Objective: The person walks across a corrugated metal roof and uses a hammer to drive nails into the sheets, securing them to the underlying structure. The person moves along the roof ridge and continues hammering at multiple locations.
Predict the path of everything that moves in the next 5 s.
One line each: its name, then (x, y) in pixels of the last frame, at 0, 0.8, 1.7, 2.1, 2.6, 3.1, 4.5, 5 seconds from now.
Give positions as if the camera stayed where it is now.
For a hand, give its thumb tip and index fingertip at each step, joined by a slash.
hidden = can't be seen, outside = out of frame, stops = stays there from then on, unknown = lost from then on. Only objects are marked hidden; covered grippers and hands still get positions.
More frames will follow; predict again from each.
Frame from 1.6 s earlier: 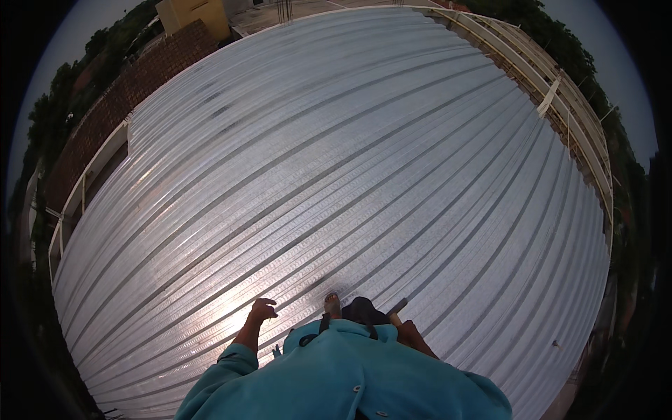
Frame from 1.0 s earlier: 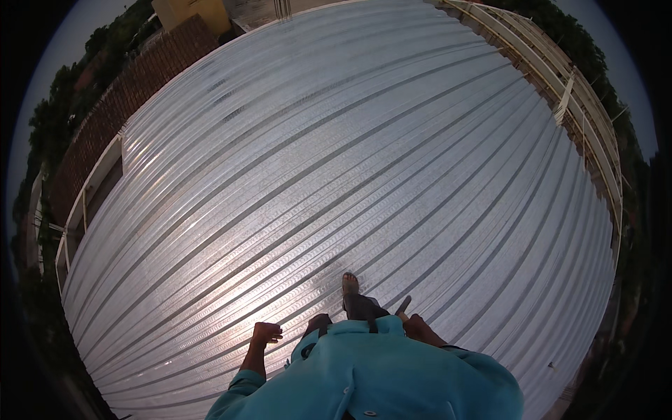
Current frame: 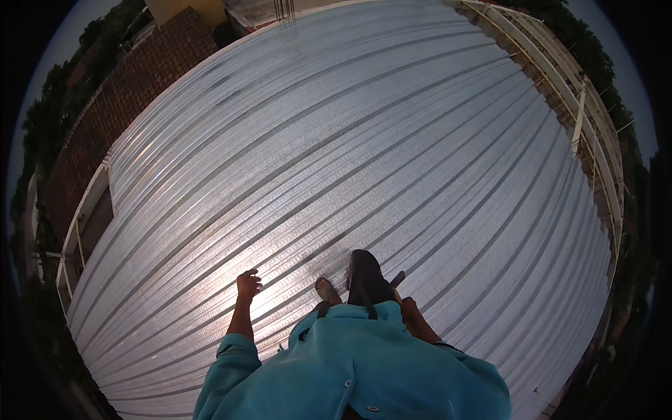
wooden-handled hammer: (397, 294) (416, 139) (369, 73) (350, 40) (349, 35) (348, 31) (341, 29) (352, 45)
left hand: (255, 278)/(257, 271) (291, 180)/(292, 179) (271, 79)/(270, 79) (247, 74)/(246, 75) (276, 104)/(276, 106) (265, 50)/(264, 52) (266, 62)/(264, 64) (267, 52)/(267, 54)
right hand: (395, 306)/(400, 309) (410, 139)/(416, 143) (368, 75)/(373, 75) (347, 42)/(350, 43) (342, 53)/(346, 55) (345, 33)/(348, 34) (339, 29)/(343, 31) (351, 45)/(358, 48)

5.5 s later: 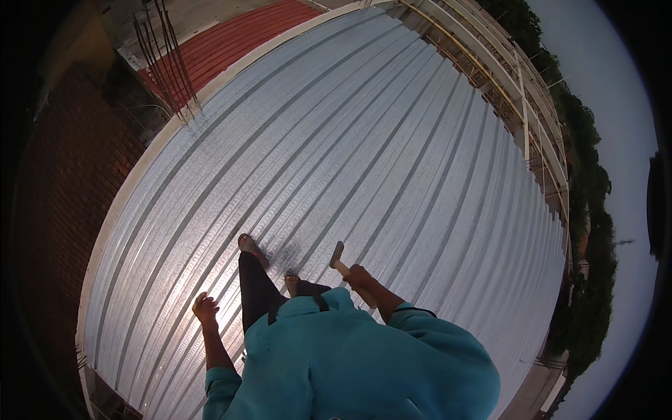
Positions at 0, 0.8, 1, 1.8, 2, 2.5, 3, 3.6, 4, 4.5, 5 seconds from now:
wooden-handled hammer: (349, 273) (328, 253) (331, 251) (307, 219) (298, 203) (291, 178) (298, 124) (255, 108) (274, 112) (261, 108) (261, 107)
left hand: (208, 299)/(206, 293) (194, 285)/(196, 282) (202, 280)/(202, 275) (182, 233)/(183, 230) (170, 220)/(172, 218) (163, 140)/(164, 138) (168, 149)/(169, 147) (167, 127)/(168, 126) (166, 147)/(167, 146) (167, 110)/(168, 109) (151, 81)/(152, 79)
right hand: (344, 278)/(350, 278) (322, 256)/(330, 253) (325, 256)/(333, 253) (300, 221)/(307, 223) (293, 204)/(298, 207) (292, 184)/(299, 185) (293, 125)/(297, 130) (253, 110)/(260, 111) (267, 113)/(277, 116) (257, 110)/(267, 112) (254, 109)/(265, 110)

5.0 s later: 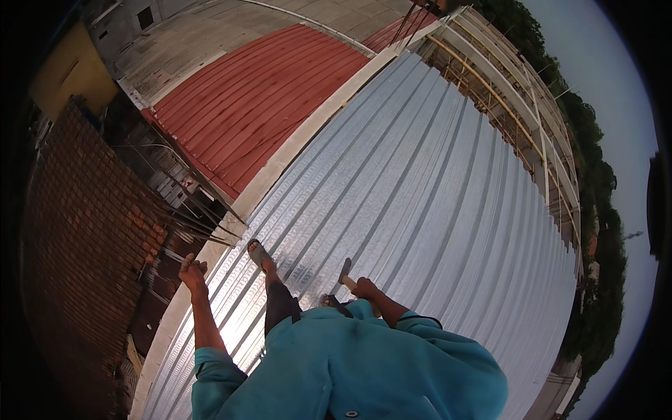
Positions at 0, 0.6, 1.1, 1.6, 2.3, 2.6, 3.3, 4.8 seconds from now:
wooden-handled hammer: (354, 286) (351, 286) (300, 277) (255, 279) (199, 243) (201, 242) (205, 240) (199, 240)
left hand: (195, 265)/(193, 256) (293, 374)/(284, 375) (237, 374)/(232, 369) (271, 369)/(267, 369) (259, 364)/(254, 364) (236, 363)/(234, 362) (208, 362)/(208, 358) (180, 360)/(179, 357)
right hand: (349, 292)/(358, 287) (359, 297)/(356, 286) (309, 286)/(302, 274) (269, 285)/(259, 272) (211, 237)/(203, 231) (212, 238)/(203, 231) (216, 241)/(211, 232) (208, 244)/(205, 233)

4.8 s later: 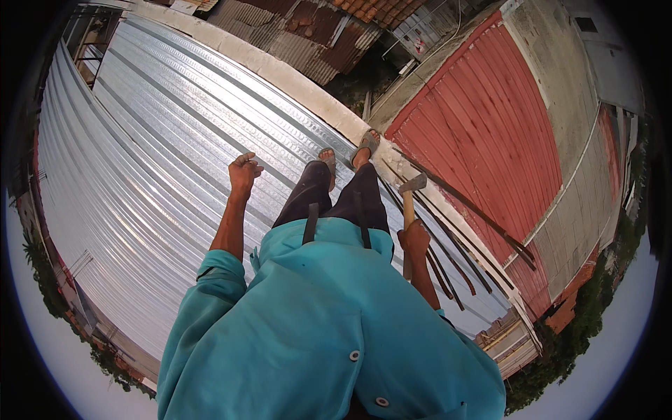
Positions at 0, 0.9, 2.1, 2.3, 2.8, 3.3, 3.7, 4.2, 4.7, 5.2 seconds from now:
wooden-handled hammer: (408, 215) (426, 181) (263, 9) (214, 30) (191, 28) (188, 15) outside outside (143, 1) outside
left hand: (253, 165)/(255, 157) (256, 179)/(256, 172) (205, 165)/(206, 162) (162, 147)/(162, 143) (167, 173)/(168, 170) (147, 131)/(147, 129) (140, 105)/(142, 103) (134, 93)/(137, 91) (107, 99)/(109, 97) (107, 99)/(109, 97)
right hand: (404, 233)/(415, 227) (407, 192)/(419, 190) (265, 17)/(273, 10) (218, 36)/(225, 26) (195, 35)/(204, 25) (191, 18)/(200, 12) outside outside outside outside

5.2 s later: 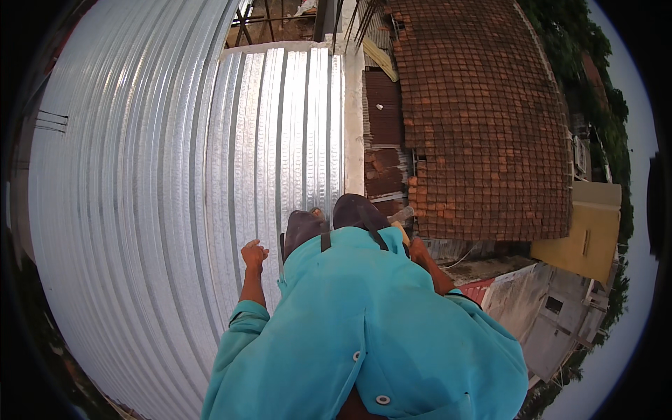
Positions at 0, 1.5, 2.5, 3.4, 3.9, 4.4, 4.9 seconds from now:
wooden-handled hammer: (402, 231) (399, 80) (391, 45) (348, 10) outside outside (288, 2)
left hand: (257, 248)/(259, 241) (293, 150)/(293, 150) (270, 90)/(270, 89) (265, 85)/(262, 87) (284, 108)/(281, 109) (212, 82)/(211, 84) (157, 94)/(159, 95)
right hand: (400, 251)/(408, 250) (401, 88)/(407, 88) (393, 53)/(398, 53) (354, 14)/(356, 12) outside outside (291, 3)/(300, 1)

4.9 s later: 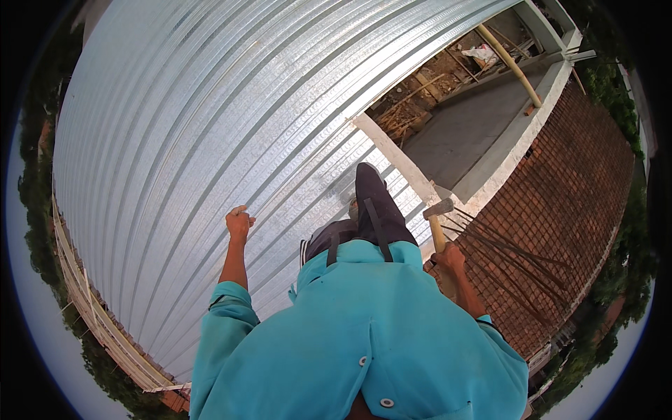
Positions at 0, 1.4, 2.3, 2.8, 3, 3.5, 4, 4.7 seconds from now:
wooden-handled hammer: (439, 238) (314, 136) (228, 144) (227, 143) (229, 141) (234, 125) (232, 129) (247, 80)
left hand: (244, 216)/(246, 208) (203, 41)/(208, 40) (294, 8)/(300, 11) (274, 19)/(282, 22) (266, 14)/(272, 16) (245, 10)/(251, 12) (202, 30)/(208, 32) (171, 12)/(175, 11)
right hand: (434, 257)/(445, 252) (302, 129)/(304, 139) (224, 134)/(223, 139) (224, 133)/(222, 137) (224, 132)/(223, 137) (226, 118)/(225, 124) (223, 125)/(225, 132) (237, 84)/(241, 90)

